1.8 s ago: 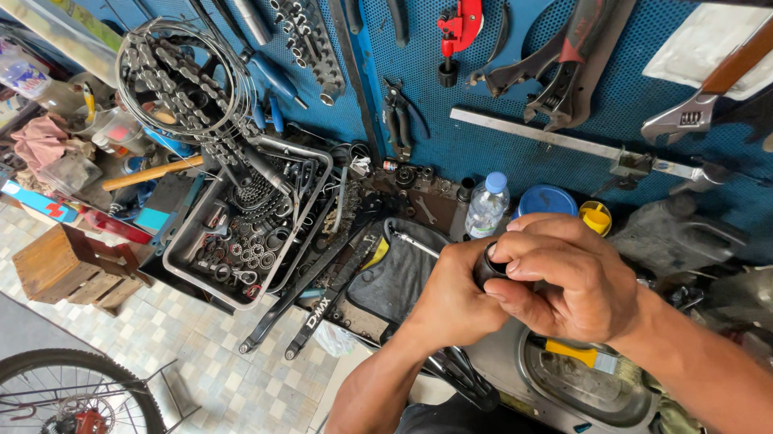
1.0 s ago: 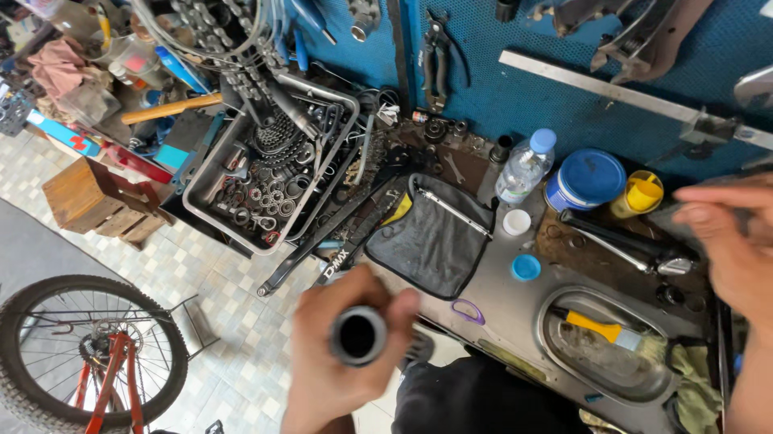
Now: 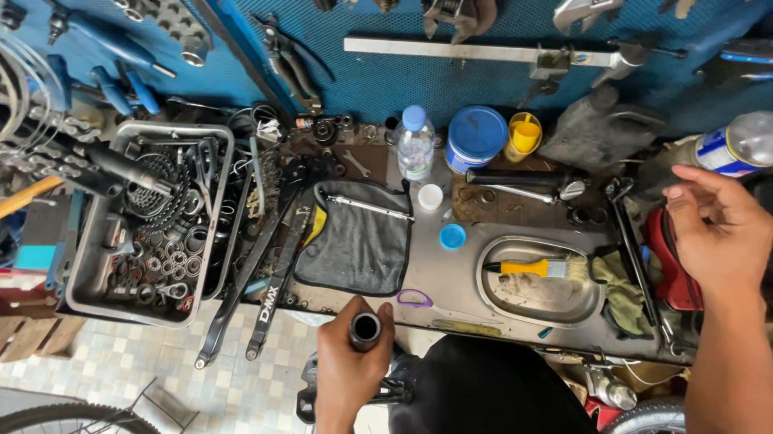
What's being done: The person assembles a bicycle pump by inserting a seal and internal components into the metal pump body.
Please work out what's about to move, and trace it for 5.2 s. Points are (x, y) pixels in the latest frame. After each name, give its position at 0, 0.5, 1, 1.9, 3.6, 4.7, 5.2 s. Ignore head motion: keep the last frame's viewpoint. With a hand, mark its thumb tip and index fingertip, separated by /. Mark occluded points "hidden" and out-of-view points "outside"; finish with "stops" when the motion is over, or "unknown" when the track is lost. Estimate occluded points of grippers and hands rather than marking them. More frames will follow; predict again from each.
black tube body with saddle-like base: (365, 330) (419, 312) (456, 310) (441, 292) (366, 353) (330, 370) (337, 376)
long glossy black rod: (632, 251) (632, 251) (632, 251) (632, 251) hidden (417, 346) (402, 368)
left hand: (391, 309)/(370, 338) (444, 298)/(424, 311) (481, 299)/(449, 313) (468, 287)/(440, 298) (385, 338)/(366, 347) (371, 357)/(359, 346) (384, 364)/(363, 356)
right hand: (678, 193)/(685, 173) (713, 211)/(714, 203) outside/(771, 255) outside unknown

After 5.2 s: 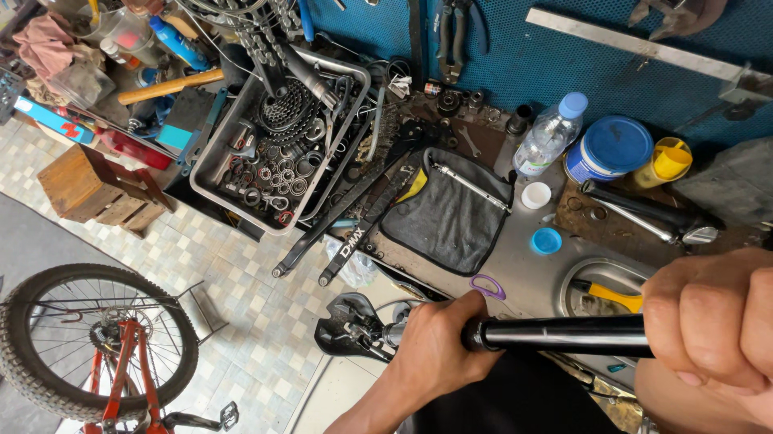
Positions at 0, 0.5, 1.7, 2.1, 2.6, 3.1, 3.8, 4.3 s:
black tube body with saddle-like base: (444, 334) (443, 340) (453, 335) (458, 335) (467, 339) (471, 341) (468, 331) (457, 330)
long glossy black rod: (586, 334) (579, 347) (587, 335) (597, 340) (601, 350) (617, 344) (610, 337) hidden
left hand: (497, 338)/(478, 324) (496, 342)/(475, 330) (515, 314)/(483, 328) (523, 332)/(493, 322) (536, 323)/(501, 338) (535, 321)/(504, 338) (527, 315)/(504, 323) (508, 311)/(486, 322)
right hand: outside (764, 357)/(764, 383) (764, 360)/(772, 376) (768, 390)/outside outside (772, 398)/outside outside unknown

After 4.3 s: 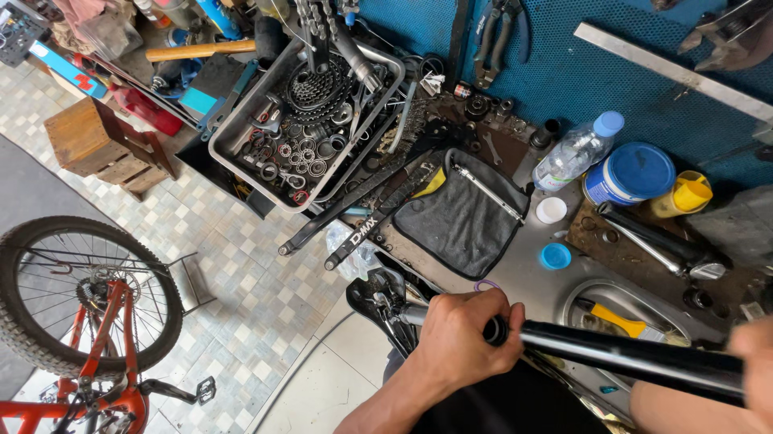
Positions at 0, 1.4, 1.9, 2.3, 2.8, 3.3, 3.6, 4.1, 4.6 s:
black tube body with saddle-like base: (469, 325) (414, 288) (527, 252) (590, 299) (628, 305) (679, 288) (518, 204) (441, 263) (529, 307)
left hand: (523, 314)/(499, 321) (497, 294)/(440, 306) (616, 234)/(561, 255) (673, 300)/(620, 299) (648, 302)/(625, 288) (650, 298)/(667, 260) (536, 215)/(532, 196) (490, 223)/(478, 235) (551, 274)/(531, 280)

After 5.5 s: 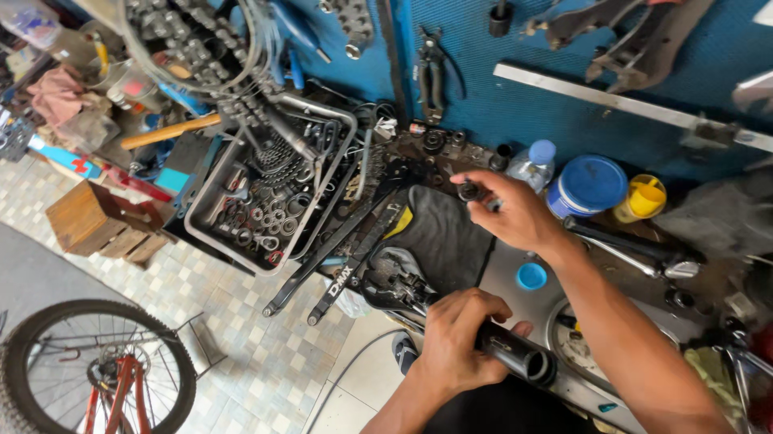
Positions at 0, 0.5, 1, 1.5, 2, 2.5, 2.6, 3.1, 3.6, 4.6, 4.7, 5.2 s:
black tube body with saddle-like base: (501, 345) (515, 341) (518, 339) (524, 331) (528, 333) (527, 333) (527, 333) (528, 337) (530, 334) (542, 300) (546, 302) (512, 309)
silver piston rod with black end cap: (475, 195) (671, 254) (748, 281) (746, 398) (735, 385) (636, 369) (633, 368) (641, 375) (627, 365) (647, 313) (657, 314) (640, 329)
left hand: (528, 328)/(501, 314) (553, 330)/(523, 311) (558, 330)/(528, 311) (565, 327)/(537, 306) (572, 331)/(542, 308) (557, 338)/(541, 307) (557, 337)/(540, 308) (553, 339)/(541, 320) (552, 336)/(539, 320) (561, 304)/(538, 292) (556, 304)/(537, 290) (530, 302)/(519, 288)
right hand: (471, 207)/(459, 178) (689, 258)/(709, 207) outside outside outside (630, 392)/(617, 360) (630, 395)/(613, 360) (638, 403)/(632, 379) (612, 380)/(613, 353) (690, 332)/(679, 305) (714, 329)/(679, 302) (737, 369)/(680, 327)

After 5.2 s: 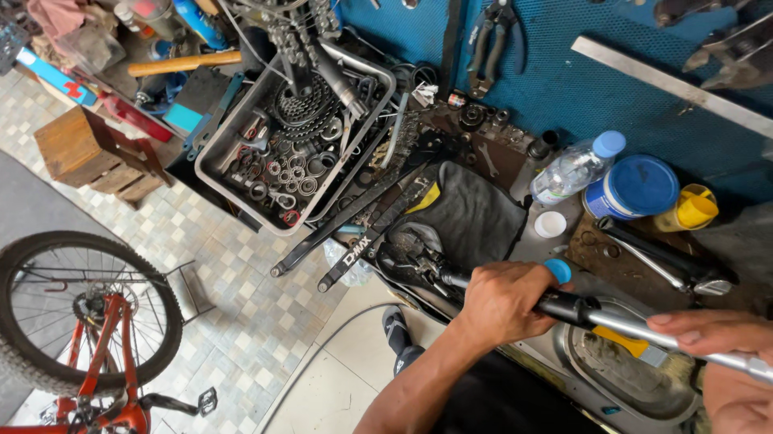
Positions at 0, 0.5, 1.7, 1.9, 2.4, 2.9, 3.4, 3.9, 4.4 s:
black tube body with saddle-like base: (543, 301) (524, 291) (536, 286) (534, 286) (526, 284) (522, 287) (510, 297) (530, 297) (527, 306)
silver piston rod with black end cap: (676, 341) (659, 337) (687, 315) (678, 313) (667, 319) (669, 328) (654, 339) (702, 335) (687, 354)
left hand: (563, 297)/(555, 281) (555, 288)/(529, 285) (614, 311)/(597, 291) (616, 312)/(596, 290) (613, 315)/(589, 292) (609, 322)/(589, 296) (591, 334)/(574, 313) (596, 321)/(579, 300) (605, 341)/(590, 311)
right hand: outside/(715, 344) (768, 387)/(734, 359) outside outside/(764, 303) outside/(739, 334) outside/(738, 339) outside/(744, 363) outside outside

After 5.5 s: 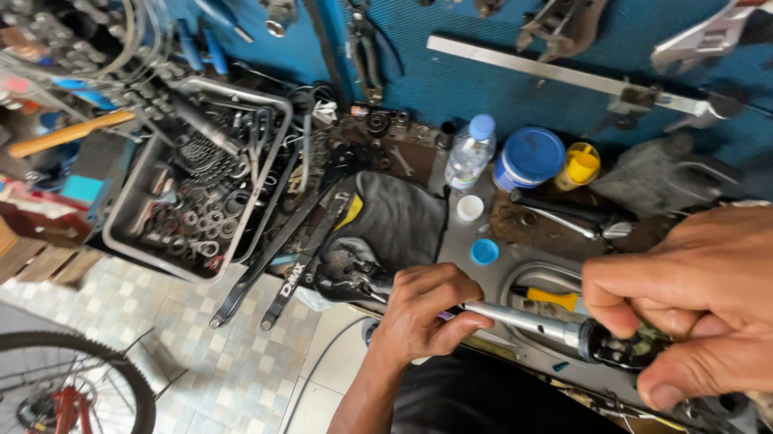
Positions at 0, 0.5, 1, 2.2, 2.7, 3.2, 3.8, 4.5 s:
black tube body with saddle-like base: (423, 298) (444, 290) (449, 286) (443, 272) (455, 268) (457, 273) (456, 277) (451, 283)
silver piston rod with black end cap: (543, 327) (553, 312) (548, 296) (503, 258) (508, 254) (522, 256) (534, 254) (524, 250)
blue-handled wrench: outside outside outside outside outside outside (769, 378) (695, 368)
left hand: (494, 326)/(475, 301) (504, 314)/(483, 299) (508, 300)/(487, 286) (490, 271)/(483, 257) (498, 266)/(490, 254) (508, 270)/(497, 258) (515, 271)/(502, 261) (504, 274)/(494, 265)
right hand: (662, 407)/(635, 327) (649, 373)/(643, 325) (643, 354)/(652, 311) outside outside outside outside/(743, 347) (691, 358)/(654, 344)

